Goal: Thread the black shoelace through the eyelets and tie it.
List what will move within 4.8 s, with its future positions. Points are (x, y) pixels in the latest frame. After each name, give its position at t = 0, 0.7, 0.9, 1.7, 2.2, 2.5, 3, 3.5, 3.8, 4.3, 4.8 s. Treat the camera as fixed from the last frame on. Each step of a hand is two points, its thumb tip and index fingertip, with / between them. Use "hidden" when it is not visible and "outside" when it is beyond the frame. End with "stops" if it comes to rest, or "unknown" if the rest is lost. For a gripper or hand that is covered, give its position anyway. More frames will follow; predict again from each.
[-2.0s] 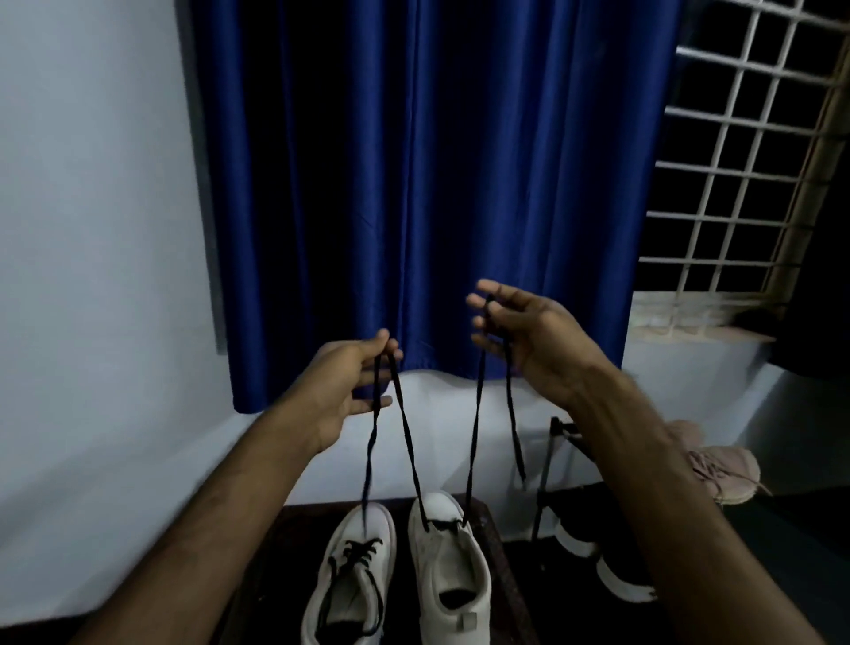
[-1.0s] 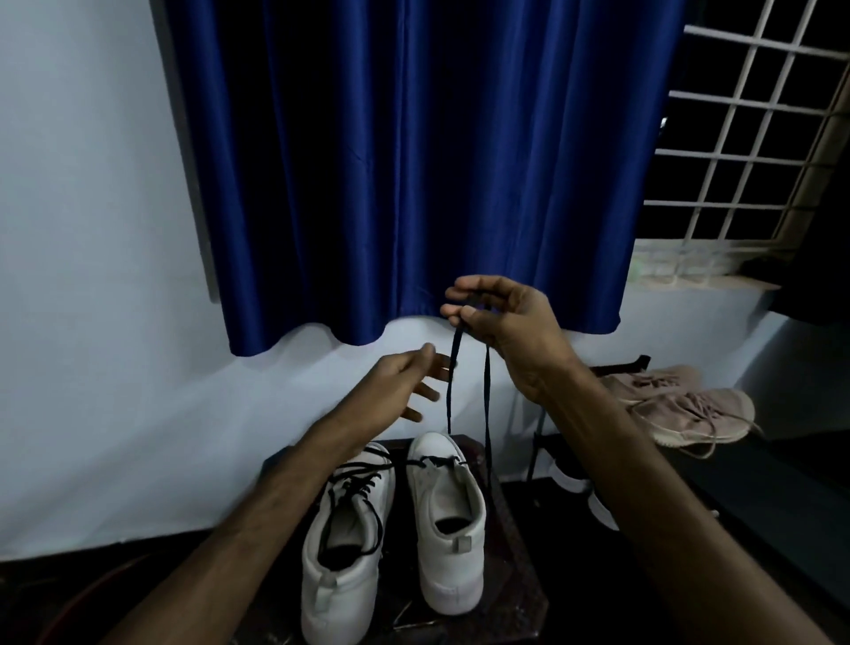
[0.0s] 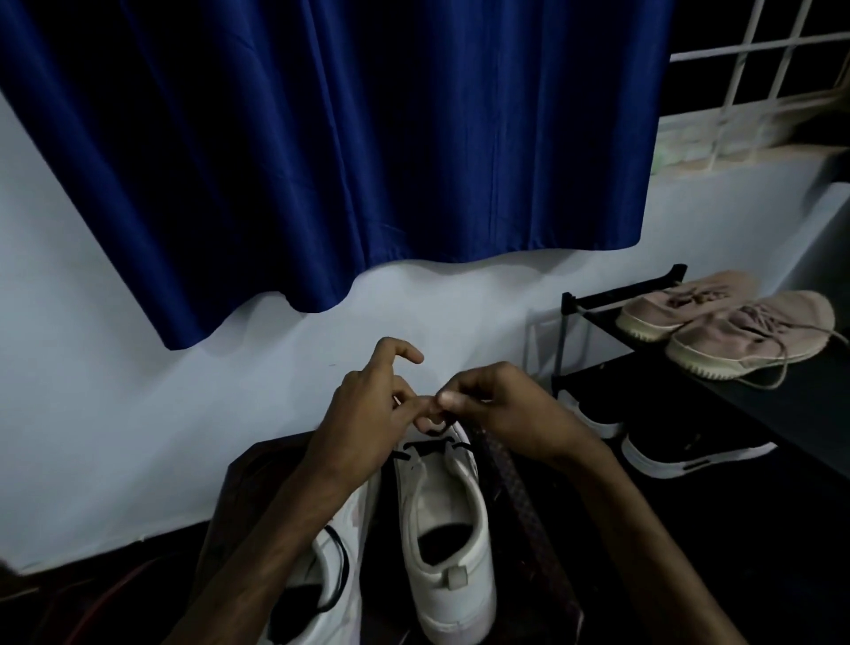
white sneaker: (445, 532) (436, 522) (441, 528) (466, 521) (455, 534) (446, 527) (447, 524) (450, 524) (449, 524) (450, 521) (461, 520)
black shoelace: (436, 439) (430, 443) (425, 444) (406, 455) (416, 450) (369, 463) (352, 474) (366, 436) (188, 410) (161, 477) (302, 447)
left hand: (438, 393)/(422, 361) (391, 462)/(394, 447) (388, 460)/(386, 435) (391, 456)/(395, 444) (390, 463)/(386, 439) (336, 434)/(315, 411) (308, 379)/(316, 359) (342, 393)/(345, 427) outside (7, 342)/outside (158, 395)/(131, 475)
right hand: (437, 395)/(434, 415) (490, 374)/(487, 380) (427, 427)/(426, 430) (420, 454)/(422, 450) (421, 472)/(452, 482) (430, 475)/(457, 484) (432, 471)/(458, 482) (437, 467)/(462, 481) (437, 468)/(459, 477) (438, 463)/(464, 474) (364, 426)/(381, 441)

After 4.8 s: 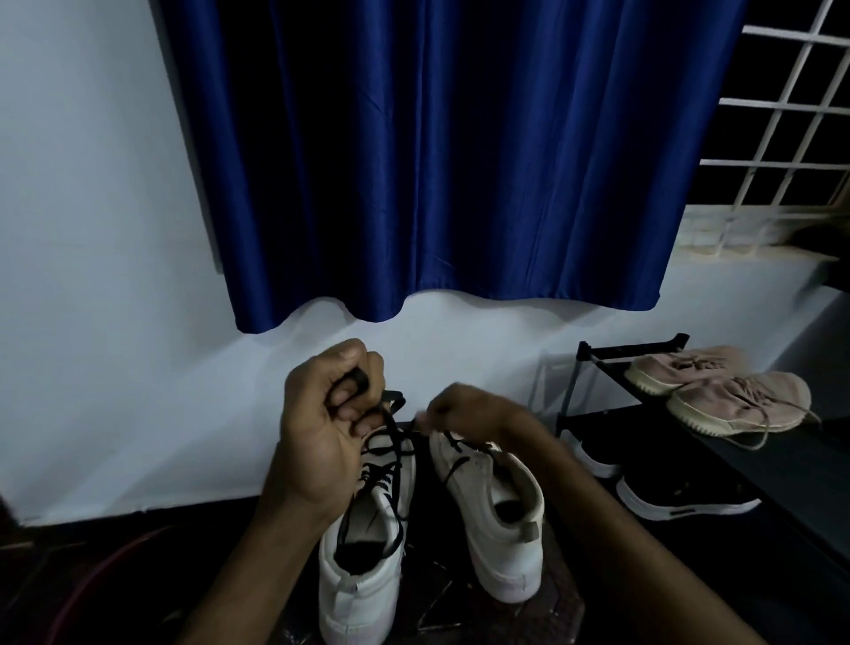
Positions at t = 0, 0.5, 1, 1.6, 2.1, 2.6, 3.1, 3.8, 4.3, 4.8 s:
black shoelace: (393, 423) (450, 342) (417, 355) (403, 400) (458, 443) (465, 443) (487, 443) (493, 443) (495, 442) (500, 441)
left hand: (360, 358)/(339, 406) (463, 457)/(446, 482) (396, 292)/(440, 350) (406, 283)/(434, 287) (457, 393)/(469, 416) (471, 399)/(479, 417) (487, 423)/(495, 430) (490, 430)/(478, 442) (493, 431)/(479, 435) (497, 432)/(490, 443)
right hand: (418, 422)/(428, 438) (420, 211)/(415, 233) (425, 255)/(416, 252) (457, 372)/(450, 381) (486, 370)/(478, 376) (477, 409)/(503, 397) (503, 442)/(488, 430) (519, 440)/(515, 454) (515, 440)/(517, 462) (509, 443)/(502, 452)

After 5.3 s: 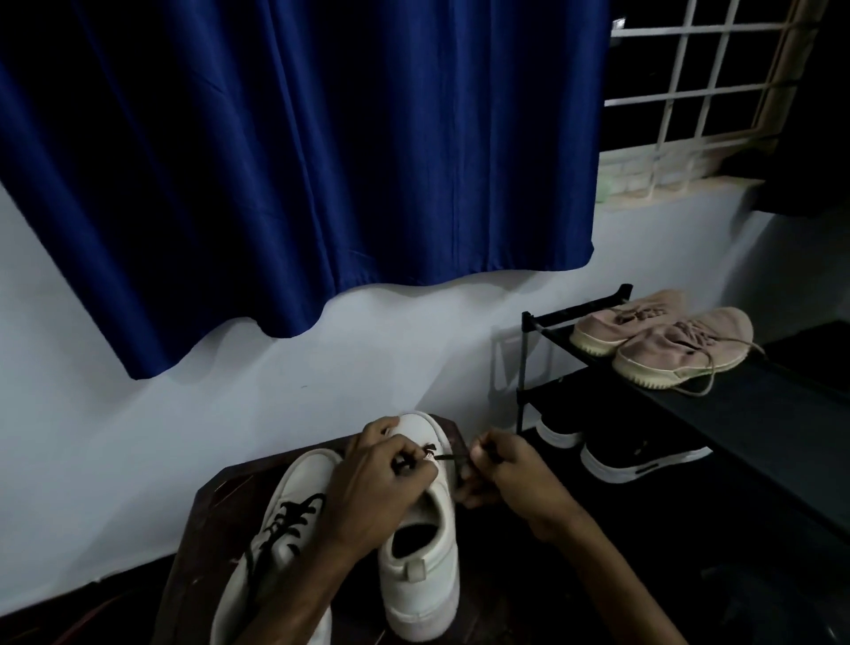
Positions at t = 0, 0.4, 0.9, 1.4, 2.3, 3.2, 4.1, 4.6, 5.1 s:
black shoelace: (442, 456) (427, 452) (435, 453) (432, 455) (447, 466) (427, 457) (438, 463) (427, 457) (414, 453)
left hand: (426, 470)/(428, 469) (433, 470)/(423, 470) (436, 473)/(430, 465) (438, 479)/(431, 467) (452, 475)/(434, 431) (450, 468)/(425, 427) (450, 477)/(409, 421) (449, 478)/(408, 424) (389, 464)/(375, 474)
right hand: (473, 452)/(471, 463) (432, 448)/(433, 439) (441, 451)/(447, 471) (436, 456)/(454, 455) (512, 513)/(523, 512) (441, 461)/(443, 459) (502, 513)/(490, 500) (461, 480)/(454, 472) (447, 463)/(451, 442)

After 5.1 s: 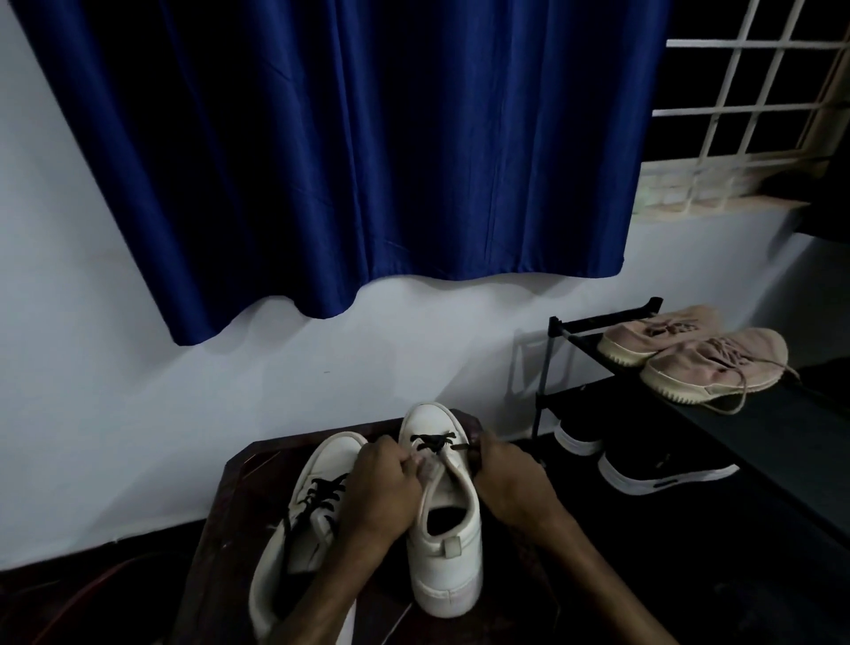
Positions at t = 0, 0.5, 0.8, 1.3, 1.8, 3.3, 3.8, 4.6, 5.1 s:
white sneaker: (442, 512) (438, 506) (438, 506) (438, 506) (438, 506) (441, 500) (451, 493) stops
black shoelace: (441, 443) (426, 433) (439, 351) (456, 320) (480, 380) (420, 429) stops
left hand: (418, 451)/(403, 460) (378, 345)/(389, 366) (344, 194)/(363, 213) (334, 213)/(368, 250) (414, 435)/(388, 424) (404, 452)/(405, 470) (417, 443)/(423, 449) (413, 450)/(420, 449) (383, 448)/(401, 450)
right hand: (473, 456)/(477, 436) (458, 368)/(468, 376) (436, 194)/(413, 181) (437, 87)/(428, 40) (464, 324)/(474, 329) (421, 428)/(421, 434) (427, 430)/(432, 432) (424, 439)/(433, 443) (468, 457)/(470, 443)

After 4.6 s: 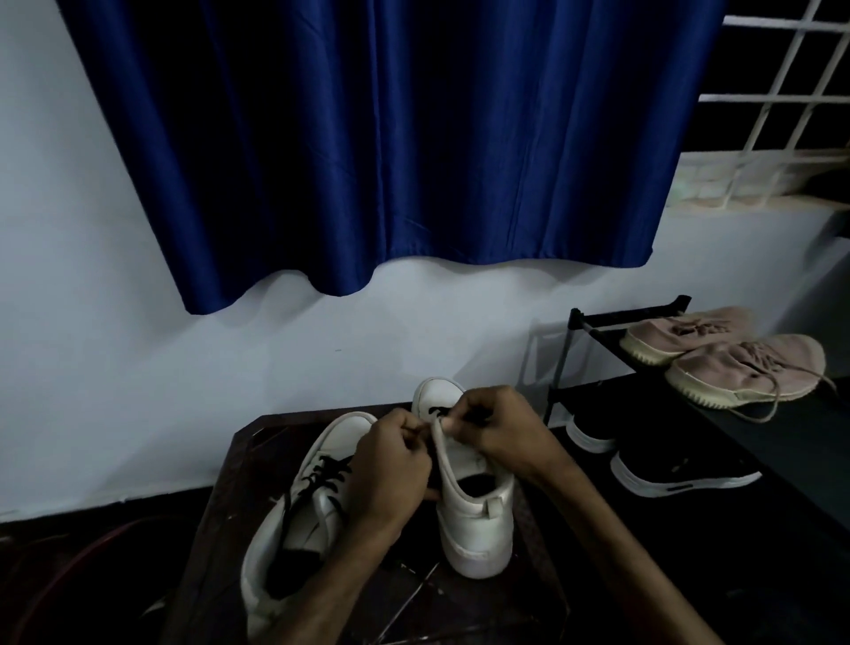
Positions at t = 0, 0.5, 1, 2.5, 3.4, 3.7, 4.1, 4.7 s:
white sneaker: (467, 481) (463, 483) (461, 489) (459, 499) stops
black shoelace: (437, 414) (439, 418) (427, 430) (314, 352) (393, 353) (416, 279) (402, 312) (358, 317)
left hand: (427, 435)/(435, 435) (397, 431)/(415, 435) (359, 404)/(356, 396) outside/(22, 120) (234, 208)/(199, 279) (399, 350)/(370, 392) (366, 318)/(375, 329) (310, 226)/(341, 225)
right hand: (439, 425)/(448, 430) (483, 447)/(487, 432) (483, 435)/(502, 436) (483, 441)/(492, 426) (349, 219)/(349, 250) (364, 78)/(343, 104) (376, 184)/(353, 214) (372, 324)/(356, 345)

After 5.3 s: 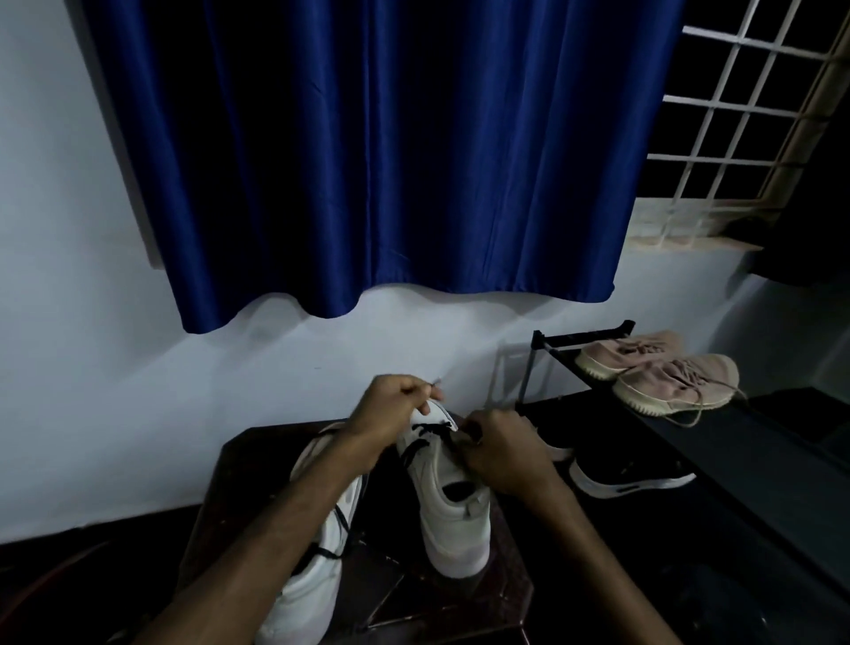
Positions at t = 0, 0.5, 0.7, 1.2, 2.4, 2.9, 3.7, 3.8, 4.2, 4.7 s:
black shoelace: (425, 434) (465, 431) (465, 432) (463, 427) (452, 427) (450, 443) (444, 447) (449, 443) (446, 455) (441, 436)
left hand: (424, 388)/(440, 401) (466, 429)/(455, 431) (457, 427)/(441, 442) (458, 414)/(444, 426) (465, 453)/(448, 441) (463, 451)/(433, 424) (455, 453)/(415, 409) (455, 451)/(411, 408) (453, 453)/(418, 422) (463, 449)/(416, 418)
right hand: (453, 435)/(468, 440) (472, 439)/(472, 449) (471, 442)/(471, 449) (463, 445)/(463, 450) (458, 433)/(456, 434) (502, 489)/(507, 489) (491, 467)/(496, 462) (465, 439)/(467, 440) (518, 493)/(512, 489) (473, 448)/(469, 441)

